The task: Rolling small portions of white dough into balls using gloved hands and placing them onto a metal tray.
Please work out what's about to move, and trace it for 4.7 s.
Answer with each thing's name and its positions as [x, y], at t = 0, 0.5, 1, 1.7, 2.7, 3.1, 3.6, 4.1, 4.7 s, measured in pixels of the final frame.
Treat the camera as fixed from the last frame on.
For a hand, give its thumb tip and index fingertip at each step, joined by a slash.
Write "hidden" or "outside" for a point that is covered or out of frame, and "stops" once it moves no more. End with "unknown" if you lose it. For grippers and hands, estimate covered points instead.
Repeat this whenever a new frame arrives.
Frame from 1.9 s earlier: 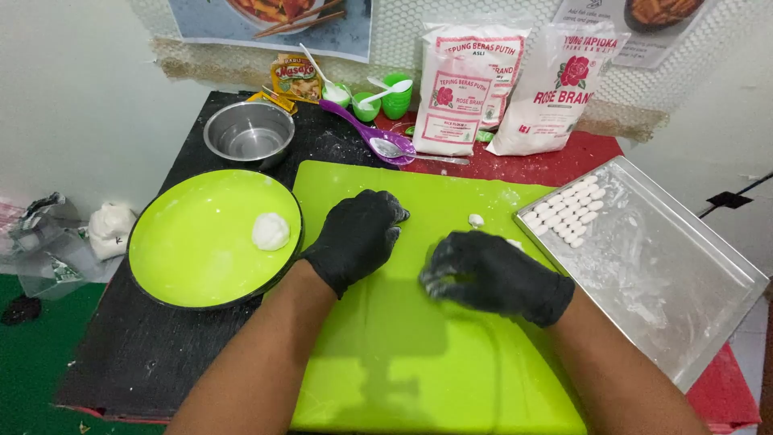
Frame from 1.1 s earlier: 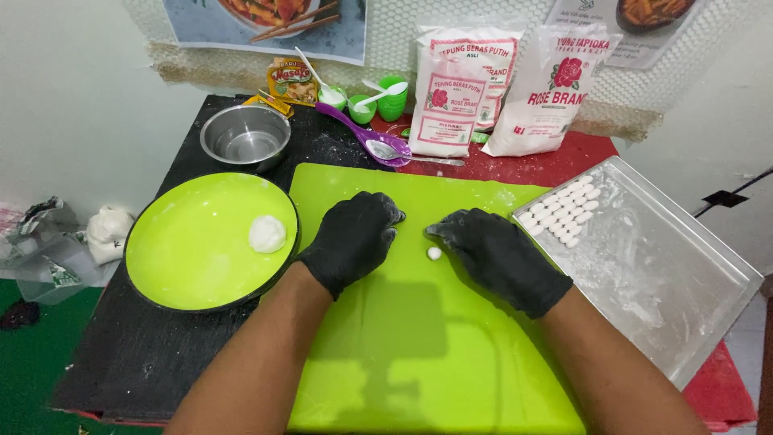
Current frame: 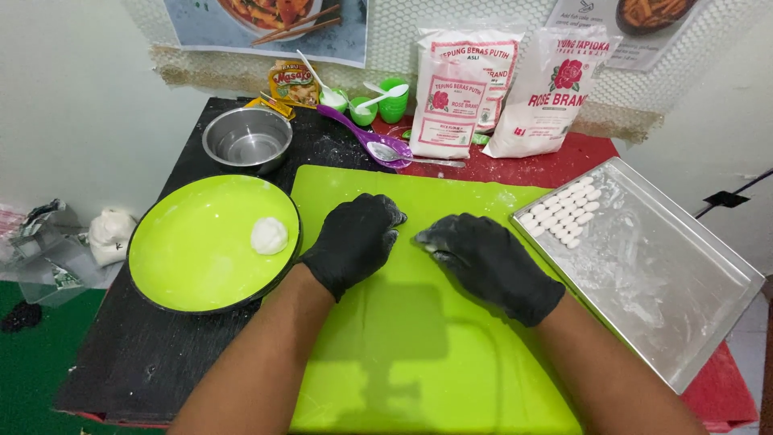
small white dough piece: [436, 255] hidden hidden [428, 242] [371, 310] [383, 302] [398, 292] [413, 283] [441, 233]
left hand: [399, 231]/[399, 215] [392, 227]/[395, 216] [393, 229]/[394, 219] [384, 226]/[393, 218] [381, 228]/[392, 218] [383, 228]/[392, 218] [383, 227]/[392, 218] [386, 227]/[390, 215] [451, 245]/[455, 237]
right hand: [432, 252]/[422, 244] [423, 269]/[423, 264] [429, 306]/[427, 295] [431, 243]/[429, 241] [375, 310]/[379, 307] [380, 307]/[376, 308] [397, 308]/[392, 302] [402, 290]/[405, 275] [443, 244]/[446, 223]

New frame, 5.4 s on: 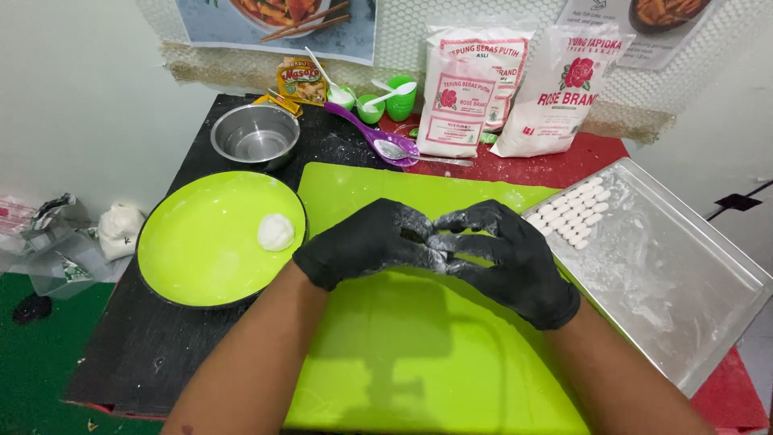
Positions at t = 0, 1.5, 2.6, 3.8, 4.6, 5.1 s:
small white dough piece: [437, 245] [415, 248] [436, 252] [442, 264] [439, 266] [424, 239]
left hand: [436, 255]/[440, 249] [384, 226]/[387, 212] [384, 223]/[386, 213] [385, 224]/[386, 215] stops
right hand: [440, 259]/[436, 242] [430, 258]/[417, 246] [434, 252]/[436, 249] [435, 271]/[438, 260] [454, 322]/[443, 255] [405, 268]/[413, 205]

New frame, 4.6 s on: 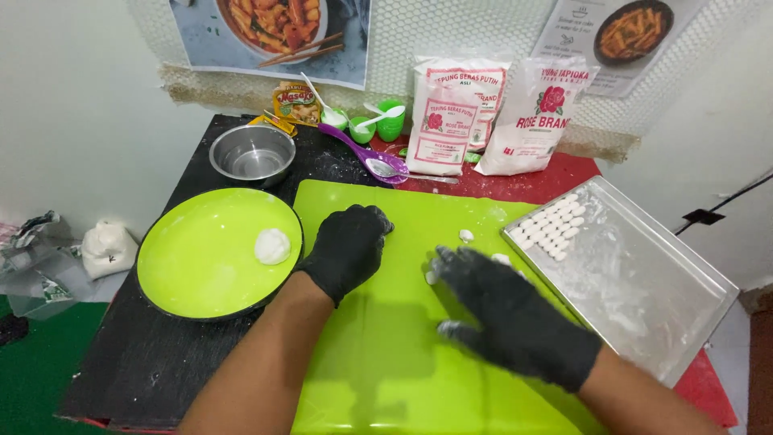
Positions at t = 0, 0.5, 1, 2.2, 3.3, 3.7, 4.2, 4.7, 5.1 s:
small white dough piece: [430, 277] [415, 252] [439, 294] hidden [448, 309] [421, 258] [436, 293] [424, 270] [433, 282]
right hand: [444, 330]/[434, 266] [397, 280]/[404, 220] [451, 369]/[445, 294] [447, 365]/[438, 288] [461, 389]/[452, 310] [394, 267]/[392, 211] [454, 372]/[438, 290] [415, 307]/[408, 243] [425, 318]/[410, 258]

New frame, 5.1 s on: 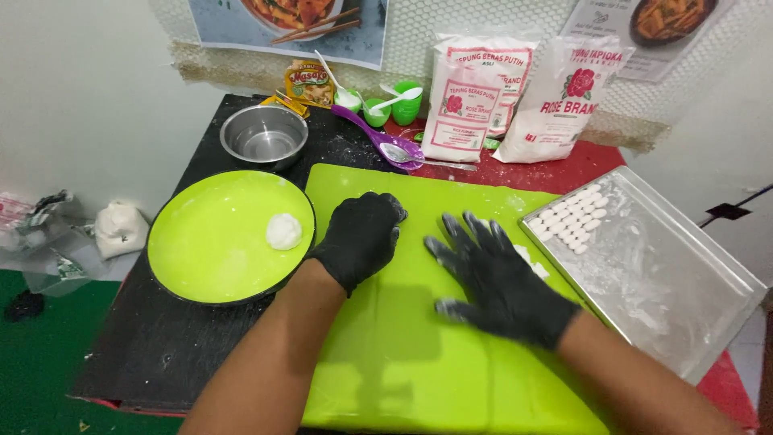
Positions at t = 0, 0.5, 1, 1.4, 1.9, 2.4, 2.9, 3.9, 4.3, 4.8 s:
small white dough piece: [450, 272] [463, 290] [431, 248] [470, 290] [441, 257] [451, 265] [453, 279] [530, 229] [633, 188] [615, 214]
right hand: [440, 308]/[426, 246] [474, 365]/[465, 288] [410, 273]/[408, 213] [483, 378]/[471, 296] [422, 286]/[426, 217] [446, 347]/[437, 268] [457, 343]/[451, 267] [515, 233]/[514, 217] [625, 191]/[627, 182] [628, 216]/[625, 204]

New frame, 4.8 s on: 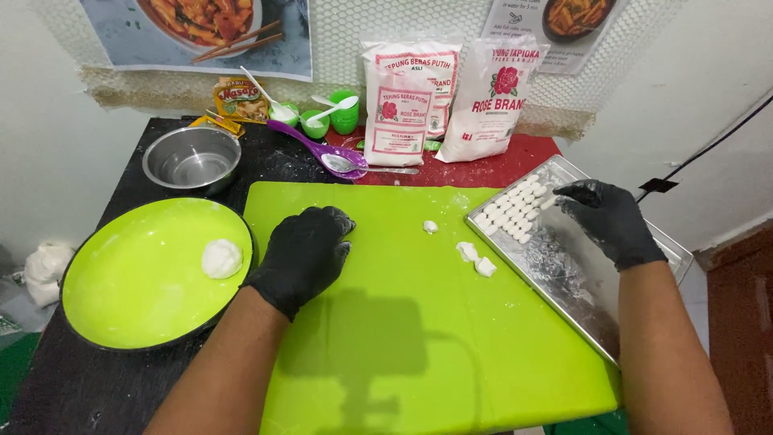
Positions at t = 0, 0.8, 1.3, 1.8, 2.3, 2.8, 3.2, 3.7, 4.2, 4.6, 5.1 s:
small white dough piece: [548, 203] [539, 217] stops
right hand: [564, 203]/[561, 192] [548, 219]/[549, 208] [554, 220]/[546, 209] [558, 209]/[554, 200] [445, 237]/[432, 223] [437, 202]/[431, 200] [383, 265]/[369, 255] [386, 269]/[364, 262] [375, 279]/[359, 274] [367, 301]/[365, 301] [384, 299]/[366, 289]

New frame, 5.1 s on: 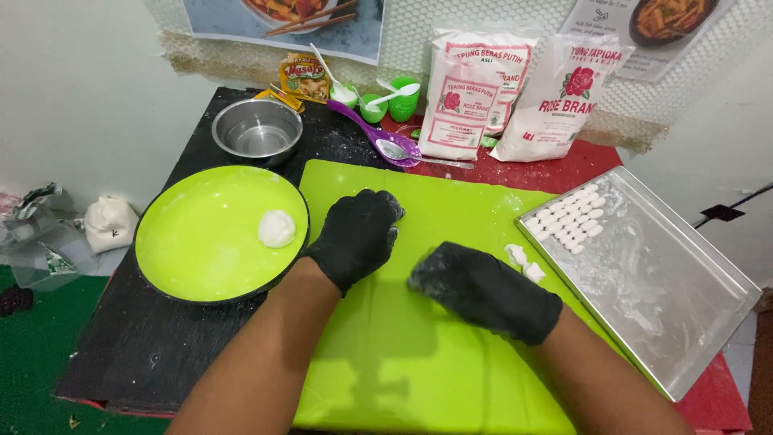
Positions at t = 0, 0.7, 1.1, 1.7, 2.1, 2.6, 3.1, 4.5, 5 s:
small white dough piece: hidden hidden [447, 301] [412, 283] [438, 249] [429, 264] [435, 244] [445, 249] [442, 274]
right hand: [431, 290]/[412, 278] [443, 311]/[441, 301] [445, 305]/[442, 300] [411, 289]/[409, 279] [441, 247]/[433, 242] [436, 267]/[431, 261] [434, 248]/[432, 239] [454, 250]/[447, 244] [439, 280]/[436, 270]

